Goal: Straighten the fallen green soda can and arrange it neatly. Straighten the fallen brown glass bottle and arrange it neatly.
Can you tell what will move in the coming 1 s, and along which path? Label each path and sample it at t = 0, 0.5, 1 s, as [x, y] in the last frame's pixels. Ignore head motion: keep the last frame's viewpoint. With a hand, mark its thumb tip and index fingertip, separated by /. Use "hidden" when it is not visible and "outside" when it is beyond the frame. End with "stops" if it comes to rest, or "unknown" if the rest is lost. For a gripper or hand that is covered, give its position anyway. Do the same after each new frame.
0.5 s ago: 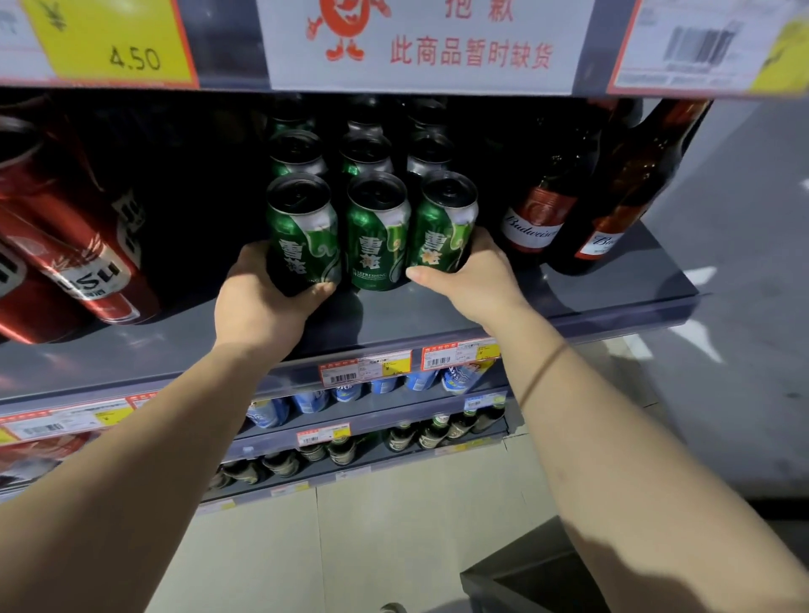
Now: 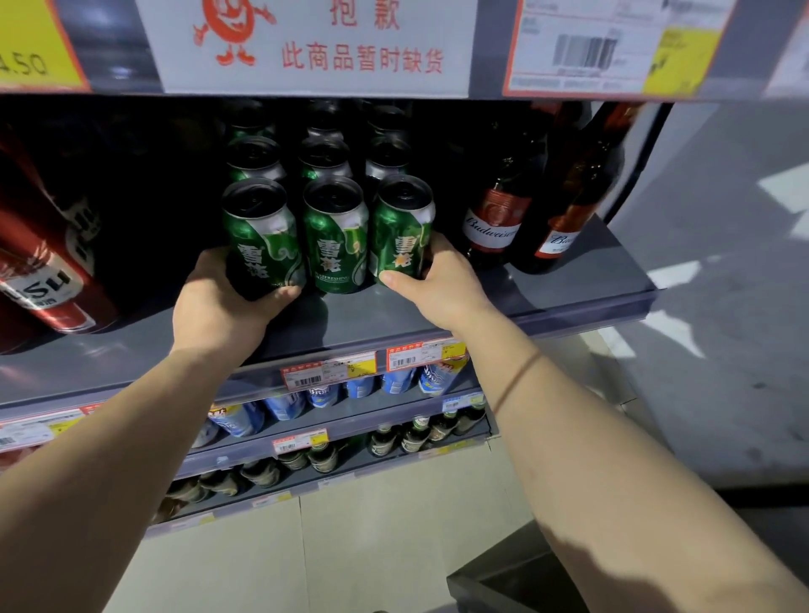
left hand: [299, 286]/[249, 253] [502, 292]/[453, 227] [506, 262]/[460, 230]
right hand: [378, 275]/[405, 245] [532, 262]/[585, 239] [527, 252]/[561, 229]

